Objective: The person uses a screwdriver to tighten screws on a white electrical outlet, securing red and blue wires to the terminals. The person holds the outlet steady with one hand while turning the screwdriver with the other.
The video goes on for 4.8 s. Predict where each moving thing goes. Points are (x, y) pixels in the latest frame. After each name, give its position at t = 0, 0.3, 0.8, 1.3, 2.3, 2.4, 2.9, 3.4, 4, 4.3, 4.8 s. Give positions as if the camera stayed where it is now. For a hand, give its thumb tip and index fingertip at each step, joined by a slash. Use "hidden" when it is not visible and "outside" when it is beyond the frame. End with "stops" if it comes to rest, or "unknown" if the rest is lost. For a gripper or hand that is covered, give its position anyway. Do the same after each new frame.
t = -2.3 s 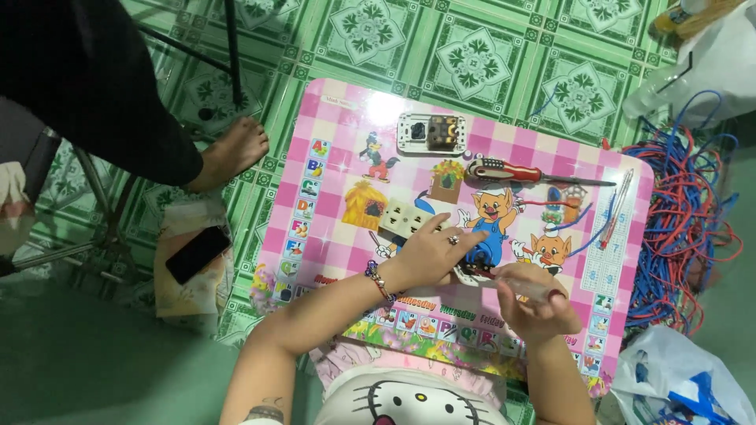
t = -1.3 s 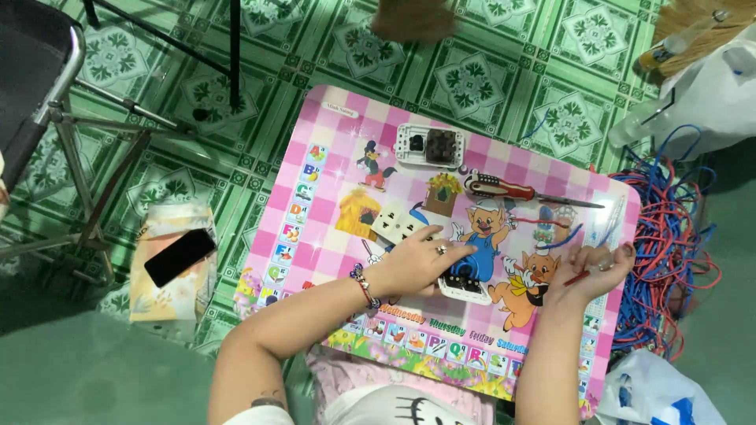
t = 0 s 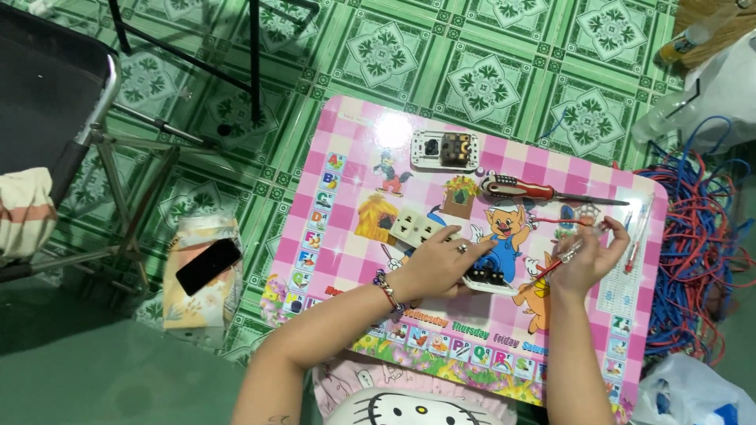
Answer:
clear-handled tester screwdriver with red shaft: (567, 255) (566, 261) (586, 267) (588, 263) (562, 297) (565, 294) (562, 296) (554, 309) (545, 298) (575, 315) (567, 309)
white outlet with black terminals and blue wires: (489, 276) (490, 281) (491, 278) (497, 288) (490, 289) stops
left hand: (477, 280)/(494, 239) (478, 288)/(495, 244) (483, 284)/(495, 241) (485, 274)/(503, 247) (467, 276)/(496, 247) (467, 276)/(495, 247) (464, 275)/(495, 245) (464, 288)/(495, 248) (467, 293)/(495, 248) (462, 283)/(495, 249) (464, 278)/(494, 248)
right hand: (585, 233)/(611, 218) (594, 238)/(614, 224) (618, 250)/(638, 243) (599, 251)/(604, 247) (554, 325)/(586, 301) (558, 321)/(592, 301) (558, 323)/(598, 308) (564, 335)/(576, 340) (544, 317)/(567, 291) (584, 339)/(618, 310) (567, 331)/(602, 306)

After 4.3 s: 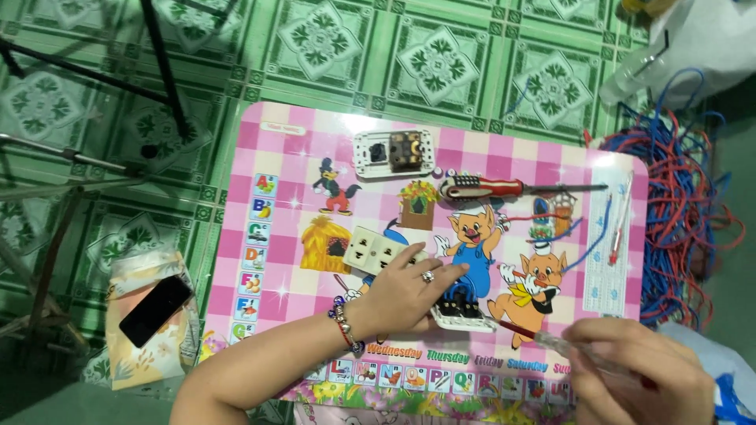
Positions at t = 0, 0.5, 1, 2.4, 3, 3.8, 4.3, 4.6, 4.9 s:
clear-handled tester screwdriver with red shaft: (558, 345) (547, 343) (539, 337) (529, 334) (553, 338) (532, 329) (545, 349) (562, 354) (541, 345)
left hand: (434, 301)/(464, 264) (435, 296)/(464, 262) (440, 295)/(464, 264) (434, 299)/(464, 263) (437, 302)/(471, 267) (450, 304)/(467, 269) (440, 303)/(468, 270) stops
right hand: (569, 370)/(606, 342) (549, 365)/(587, 345) (536, 378)/(559, 358) (528, 353)/(547, 339) (545, 357)/(581, 345) (523, 341)/(566, 333) (519, 366)/(563, 365) (538, 388)/(600, 391) (523, 358)/(584, 377)

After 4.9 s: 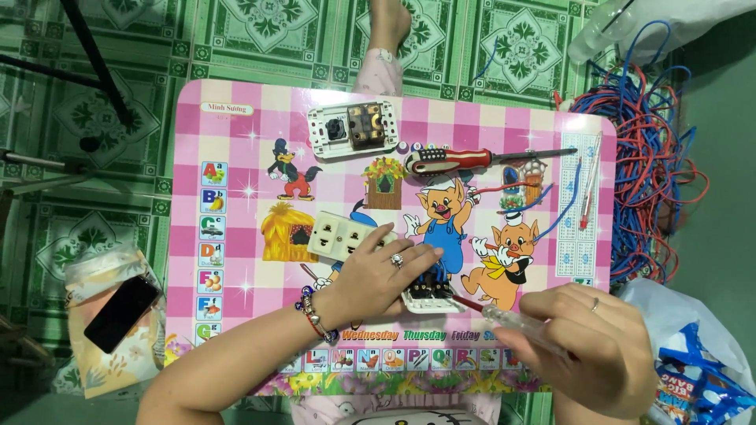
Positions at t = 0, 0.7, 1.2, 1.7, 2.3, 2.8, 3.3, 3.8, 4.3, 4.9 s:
clear-handled tester screwdriver with red shaft: (510, 321) (510, 318) (506, 315) (507, 310) (502, 308) (498, 308) (525, 311) (508, 314) (511, 326) (500, 316)
right hand: (493, 336)/(553, 351) (514, 335)/(558, 341) (508, 325)/(551, 328) (502, 308)/(542, 298) (502, 314)/(534, 302) (504, 318)/(517, 318) (530, 325)/(549, 335) (515, 332)/(529, 336) (501, 332)/(535, 335) (494, 329)/(523, 326)

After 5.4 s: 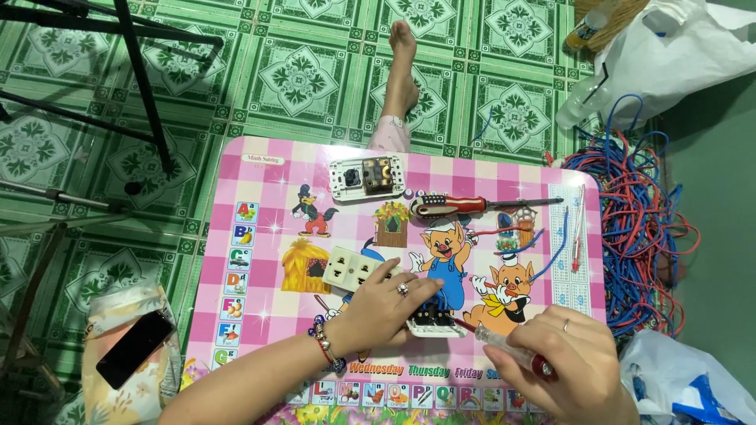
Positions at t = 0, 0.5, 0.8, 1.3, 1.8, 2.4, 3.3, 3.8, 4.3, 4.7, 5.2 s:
clear-handled tester screwdriver with red shaft: (496, 341) (495, 337) (495, 338) (495, 338) (492, 336) (484, 330) (470, 329) (479, 337) (481, 344) (504, 348) (525, 359)
right hand: (489, 350)/(512, 344) (489, 346)/(510, 339) (488, 345)/(508, 341) (487, 344)/(510, 336) (482, 345)/(509, 324) (474, 342)/(502, 326) (477, 337)/(476, 330) (475, 347)/(495, 340) (482, 375)/(486, 360) (500, 368)/(531, 379) (522, 374)/(577, 393)

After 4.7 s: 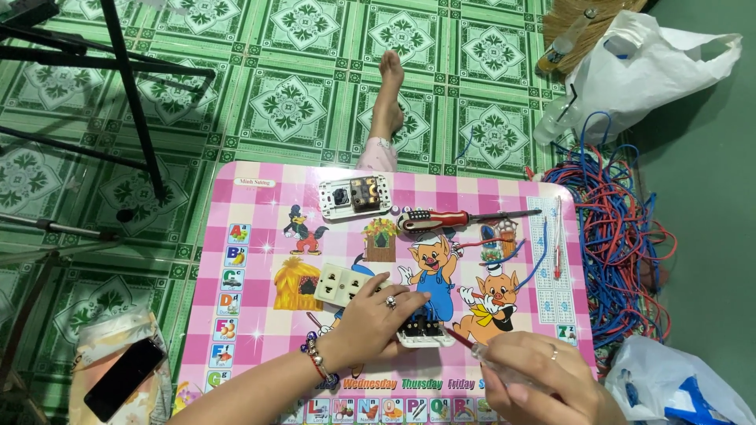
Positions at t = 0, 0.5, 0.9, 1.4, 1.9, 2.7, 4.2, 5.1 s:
clear-handled tester screwdriver with red shaft: (489, 357) (509, 366) (509, 366) (525, 366) (528, 365) (501, 369) (471, 340) (456, 344)
left hand: (413, 331)/(426, 294) (411, 331)/(426, 295) (406, 332)/(426, 296) (407, 333)/(427, 295) (410, 331)/(425, 297) (399, 321)/(414, 282) (395, 326)/(418, 289) (397, 331)/(418, 292)
right hand: (487, 377)/(513, 384) (508, 382)/(557, 395) (505, 385)/(558, 390) (528, 393)/(570, 373) (530, 393)/(581, 395) (491, 382)/(529, 372) (469, 359)/(492, 344) (471, 393)/(474, 380)

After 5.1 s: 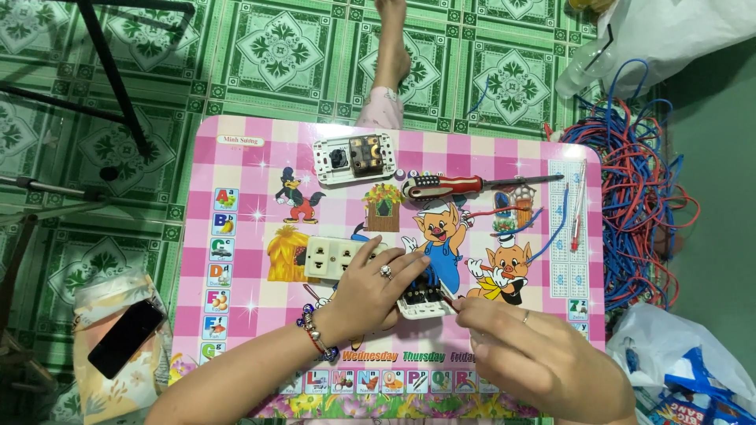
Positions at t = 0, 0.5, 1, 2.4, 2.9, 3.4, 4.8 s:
clear-handled tester screwdriver with red shaft: (465, 316) (459, 306) (485, 321) (491, 333) (541, 341) (535, 271) (644, 271)
right hand: (478, 366)/(483, 355) (473, 334)/(491, 347) (486, 339)/(503, 328) (488, 347)/(506, 325) (509, 332)/(538, 348) (456, 308)/(456, 300) (620, 251)/(618, 235)

